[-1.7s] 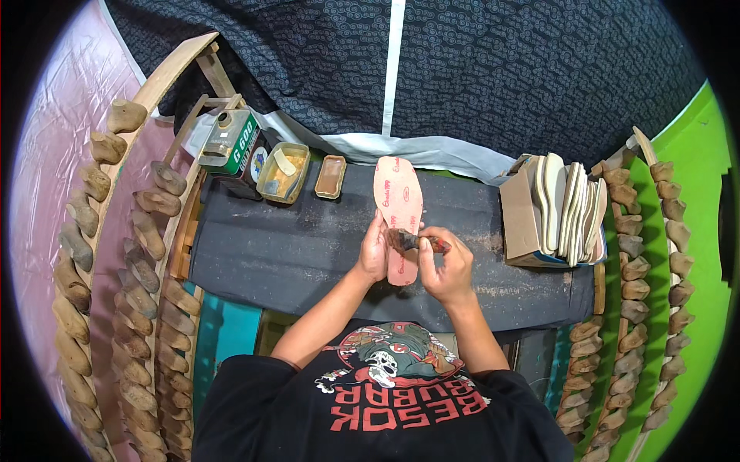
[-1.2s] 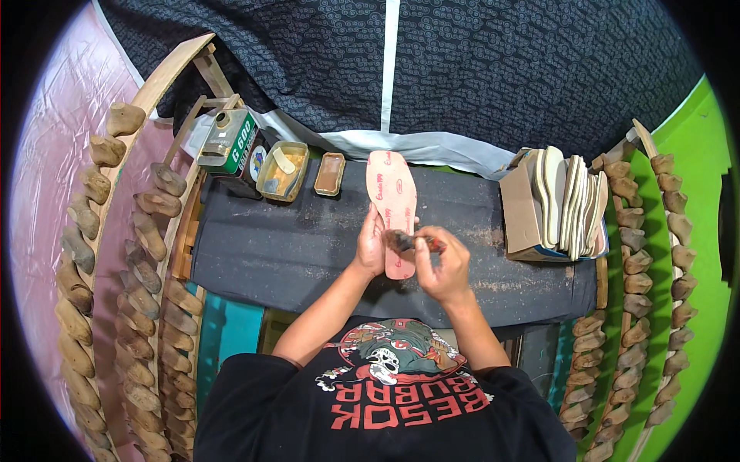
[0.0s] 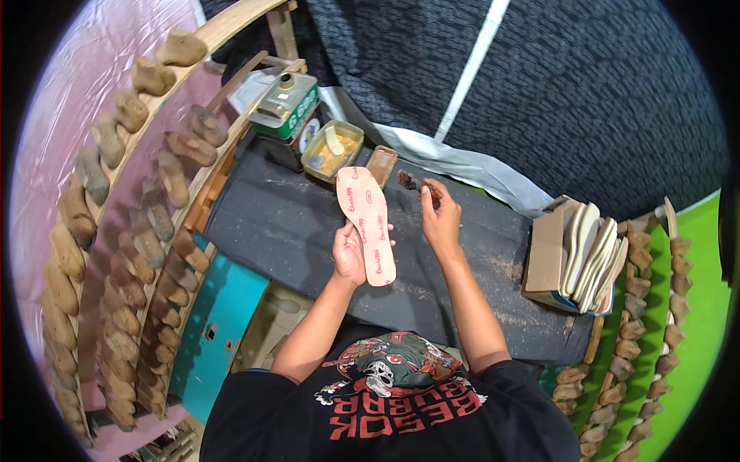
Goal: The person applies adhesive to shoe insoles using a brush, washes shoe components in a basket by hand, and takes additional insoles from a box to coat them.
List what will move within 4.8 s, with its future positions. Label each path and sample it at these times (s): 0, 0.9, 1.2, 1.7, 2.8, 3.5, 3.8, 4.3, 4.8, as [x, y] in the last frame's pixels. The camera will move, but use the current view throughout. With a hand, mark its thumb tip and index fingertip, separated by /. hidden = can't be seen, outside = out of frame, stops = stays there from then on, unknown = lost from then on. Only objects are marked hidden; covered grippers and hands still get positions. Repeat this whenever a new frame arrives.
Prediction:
pink insole with red print: [369, 224] [352, 204] [383, 186] [433, 195] [452, 208] stops
glue brush with red handle: [420, 187] [410, 188] [424, 223] [460, 248] [465, 258] [482, 254] [491, 255] [486, 263] [477, 278]
left hand: [349, 222]/[375, 208] [330, 202]/[357, 185] [362, 180]/[393, 165] [412, 185]/[446, 179] [437, 197]/[469, 199] [438, 194]/[470, 194] stops
right hand: [427, 188]/[426, 181] [432, 184]/[428, 176] [438, 226]/[440, 218] [460, 249]/[467, 240] [468, 258]/[476, 251] [480, 256]/[487, 252] [492, 254]/[499, 253] [485, 264]/[493, 261] [476, 276]/[485, 274]

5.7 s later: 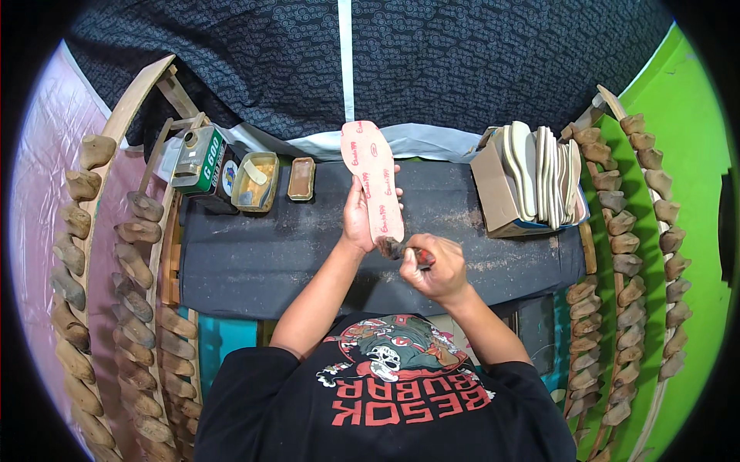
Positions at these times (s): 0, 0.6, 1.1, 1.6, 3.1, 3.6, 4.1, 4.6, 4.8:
pink insole with red print: [375, 183] [376, 182] [380, 210] [380, 226] [394, 248] [370, 240] [349, 236] [334, 229] [334, 229]
glue brush with red handle: [405, 252] [403, 245] [409, 219] [410, 213] [414, 189] [365, 177] [339, 181] [340, 202] [339, 221]
right hand: [407, 249]/[414, 243] [406, 241]/[412, 235] [409, 215]/[414, 209] [414, 210]/[416, 205] [414, 190]/[416, 184] [366, 180]/[366, 172] [343, 185]/[340, 177] [350, 204]/[345, 197] [349, 215]/[344, 210]

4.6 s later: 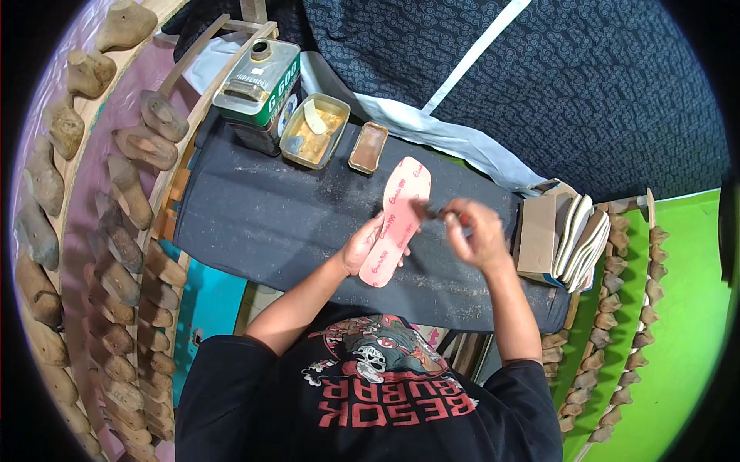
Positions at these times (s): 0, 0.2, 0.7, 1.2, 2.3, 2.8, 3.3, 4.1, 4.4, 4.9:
pink insole with red print: [398, 222] [397, 222] [394, 219] [398, 214] [398, 211] [392, 216] [360, 229] [343, 222] [353, 230] [400, 302]
glue brush with red handle: [439, 214] [429, 231] [407, 251] [398, 266] [421, 239] [415, 233] [385, 149] [367, 160] stops
left hand: [381, 210]/[413, 218] [379, 212]/[409, 221] [374, 210]/[405, 214] [381, 204]/[410, 206] [382, 201]/[412, 207] [373, 208]/[404, 215] [342, 221]/[372, 217] [323, 217]/[356, 211] [334, 232]/[360, 217] [381, 305]/[400, 293]
right hand: [448, 220]/[447, 211] [442, 230]/[440, 223] [420, 251]/[419, 246] [410, 269]/[407, 264] [422, 247]/[422, 240] [421, 235]/[419, 226] [389, 153]/[390, 142] [386, 184]/[390, 157] [402, 198]/[403, 189] [424, 247]/[382, 246]

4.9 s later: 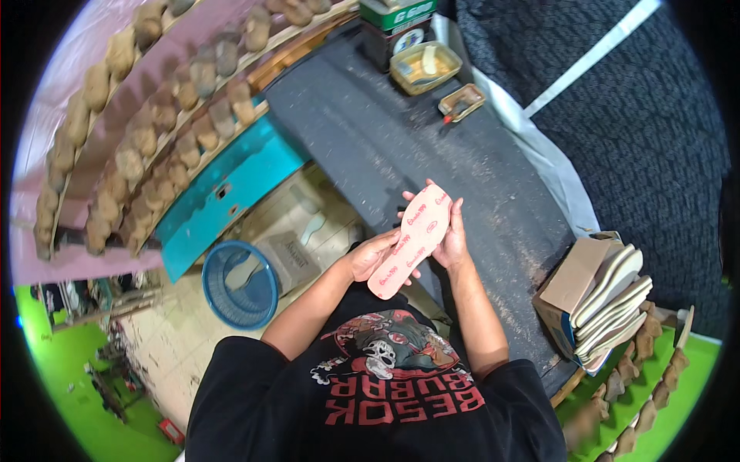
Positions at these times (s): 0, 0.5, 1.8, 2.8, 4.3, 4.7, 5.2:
pink insole with red print: [414, 240] [338, 245] [237, 312] [239, 279] [243, 271] stops
left hand: [396, 229]/[419, 236] [295, 268]/[306, 254] [240, 307]/[234, 299] [240, 291]/[237, 288] [259, 291]/[243, 282] [255, 289]/[242, 281] [260, 300]/[245, 284]
right hand: [465, 198]/[429, 182] [385, 186]/[364, 192] [269, 321]/[252, 293] [264, 270]/[255, 266] [268, 285]/[260, 263] [263, 278]/[261, 266] [284, 304]/[283, 300]

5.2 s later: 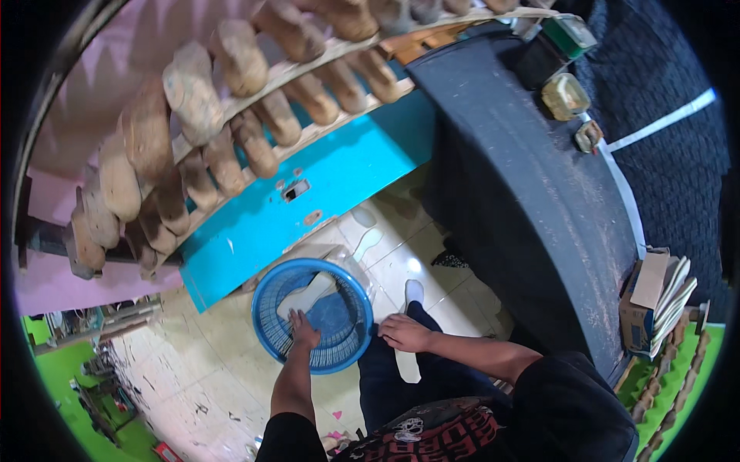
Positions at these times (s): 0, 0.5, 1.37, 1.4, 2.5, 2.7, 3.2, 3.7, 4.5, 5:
left hand: [320, 331]/[297, 311] [367, 328]/[350, 304] [323, 345]/[325, 335] [327, 340]/[328, 330] [538, 260]/[539, 261] [562, 236]/[562, 237] [612, 273]/[613, 275] [654, 295]/[657, 275] [655, 317]/[664, 301] [658, 305]/[658, 292]
right hand: [385, 340]/[380, 334] [430, 309]/[434, 308] [457, 358]/[463, 350] [458, 359]/[464, 352] [480, 322]/[473, 311] [502, 307]/[493, 296] [599, 312]/[590, 305] [652, 333]/[659, 333] [655, 317]/[663, 320] [655, 313]/[663, 318]

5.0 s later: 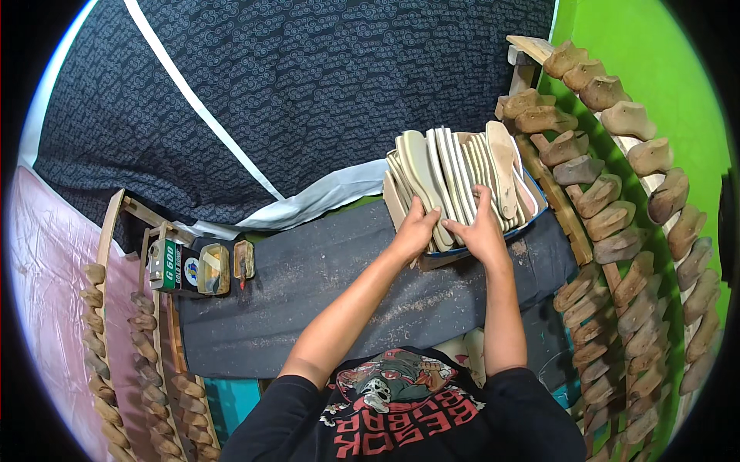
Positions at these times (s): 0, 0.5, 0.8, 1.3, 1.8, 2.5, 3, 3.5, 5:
small stack of white insoles: [453, 181] [470, 173] [468, 178] [442, 186] [368, 259] [377, 252] [380, 255] [373, 261] [373, 261]
white insole with brown underside: hidden hidden hidden hidden hidden [383, 248] [385, 251] [384, 244] [264, 328]
left hand: [442, 208]/[434, 191] [443, 198]/[429, 184] [440, 204]/[421, 186] [419, 205]/[405, 189] [356, 273]/[363, 267] [378, 259]/[385, 258] [366, 246]/[383, 248] [351, 255]/[358, 249] [244, 324]/[267, 311]
right hand: [450, 220]/[475, 188] [461, 209]/[488, 181] [463, 213]/[490, 187] [435, 228]/[466, 197] [377, 292]/[391, 266] [384, 285]/[388, 259] [383, 284]/[390, 262] [387, 277]/[392, 257] [261, 287]/[250, 272]

